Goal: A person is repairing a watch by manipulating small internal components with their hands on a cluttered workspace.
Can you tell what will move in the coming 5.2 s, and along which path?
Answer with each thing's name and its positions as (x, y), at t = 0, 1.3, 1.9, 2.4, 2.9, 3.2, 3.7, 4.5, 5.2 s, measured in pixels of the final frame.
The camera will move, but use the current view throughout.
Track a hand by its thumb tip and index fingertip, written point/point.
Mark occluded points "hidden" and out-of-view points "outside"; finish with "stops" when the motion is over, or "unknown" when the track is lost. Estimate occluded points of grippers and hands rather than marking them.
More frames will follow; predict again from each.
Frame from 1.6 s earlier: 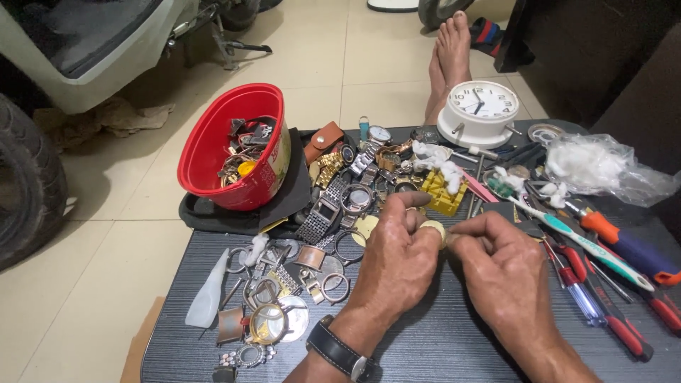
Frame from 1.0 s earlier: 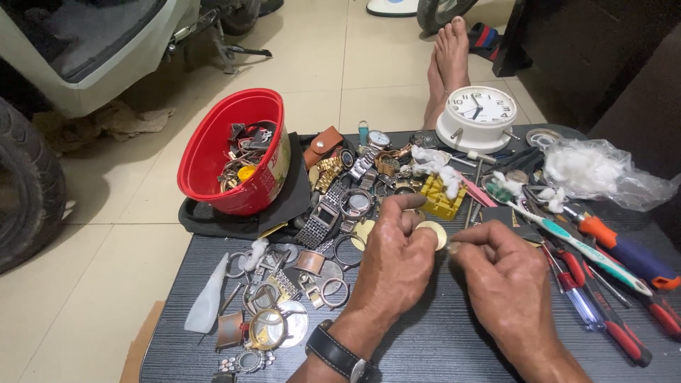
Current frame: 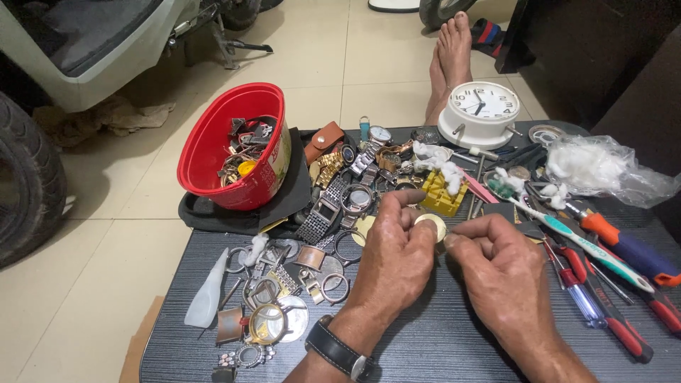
right hand: (456, 247)/(454, 241) (455, 253)/(450, 252) (453, 254)/(449, 253) (454, 254)/(449, 252) (451, 254)/(447, 255) (456, 252)/(452, 248) (450, 255)/(445, 254) (450, 255)/(444, 250) (462, 241)/(458, 234)

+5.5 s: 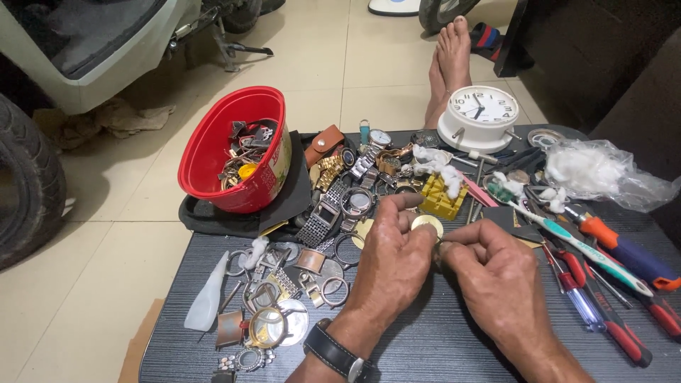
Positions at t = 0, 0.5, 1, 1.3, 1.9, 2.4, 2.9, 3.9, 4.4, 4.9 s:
left hand: (424, 233)/(420, 199) (428, 233)/(431, 214) (428, 235)/(435, 216) (430, 237)/(440, 218) (424, 233)/(424, 198) (422, 236)/(425, 203) (419, 236)/(425, 200) (419, 239)/(423, 200) (422, 237)/(426, 203) (422, 237)/(428, 207)

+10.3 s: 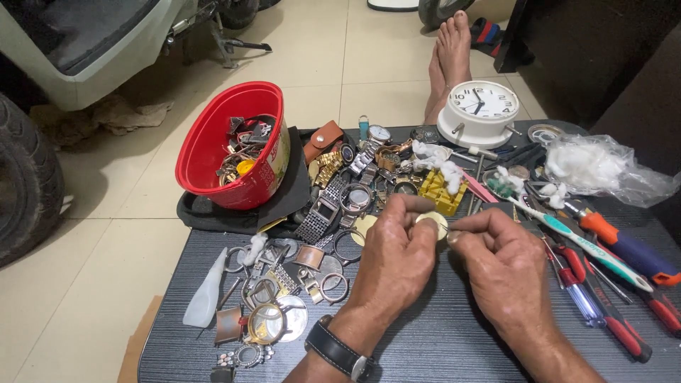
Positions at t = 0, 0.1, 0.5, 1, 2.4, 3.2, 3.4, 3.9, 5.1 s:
left hand: (428, 224)/(432, 208) (429, 224)/(435, 209) (426, 222)/(423, 194) (425, 223)/(422, 193) (427, 222)/(423, 197) (429, 226)/(424, 197) (428, 227)/(426, 198) (427, 232)/(430, 201) (426, 224)/(421, 197)

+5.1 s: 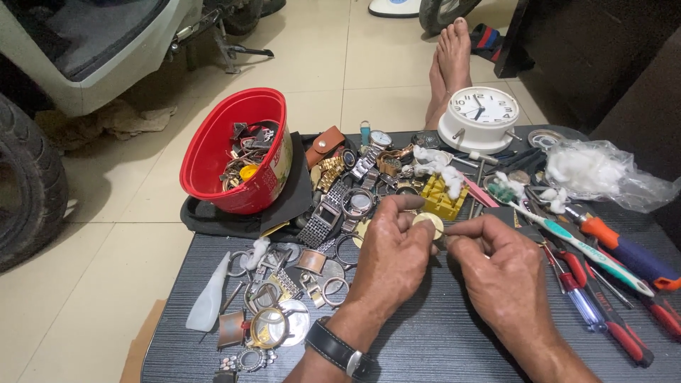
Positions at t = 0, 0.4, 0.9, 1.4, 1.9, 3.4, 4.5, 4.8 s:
right hand: (456, 246)/(450, 239) (456, 246)/(447, 242) (453, 248)/(443, 241) (450, 253)/(441, 244) (451, 245)/(446, 237) (451, 253)/(441, 244) (447, 253)/(439, 250) (450, 246)/(443, 241)

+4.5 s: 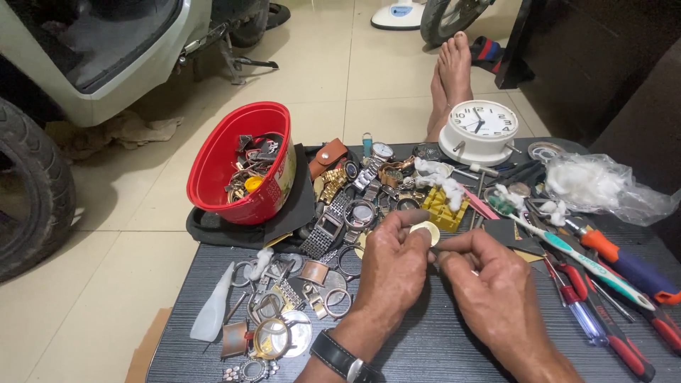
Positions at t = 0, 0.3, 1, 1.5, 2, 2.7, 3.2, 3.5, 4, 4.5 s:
right hand: (448, 263)/(440, 260) (451, 256)/(445, 251) (453, 257)/(443, 251) (452, 254)/(444, 250) (448, 256)/(441, 251) (450, 257)/(442, 251) (449, 256)/(443, 252) (452, 254)/(444, 248) (453, 256)/(445, 251) (456, 252)/(446, 246)

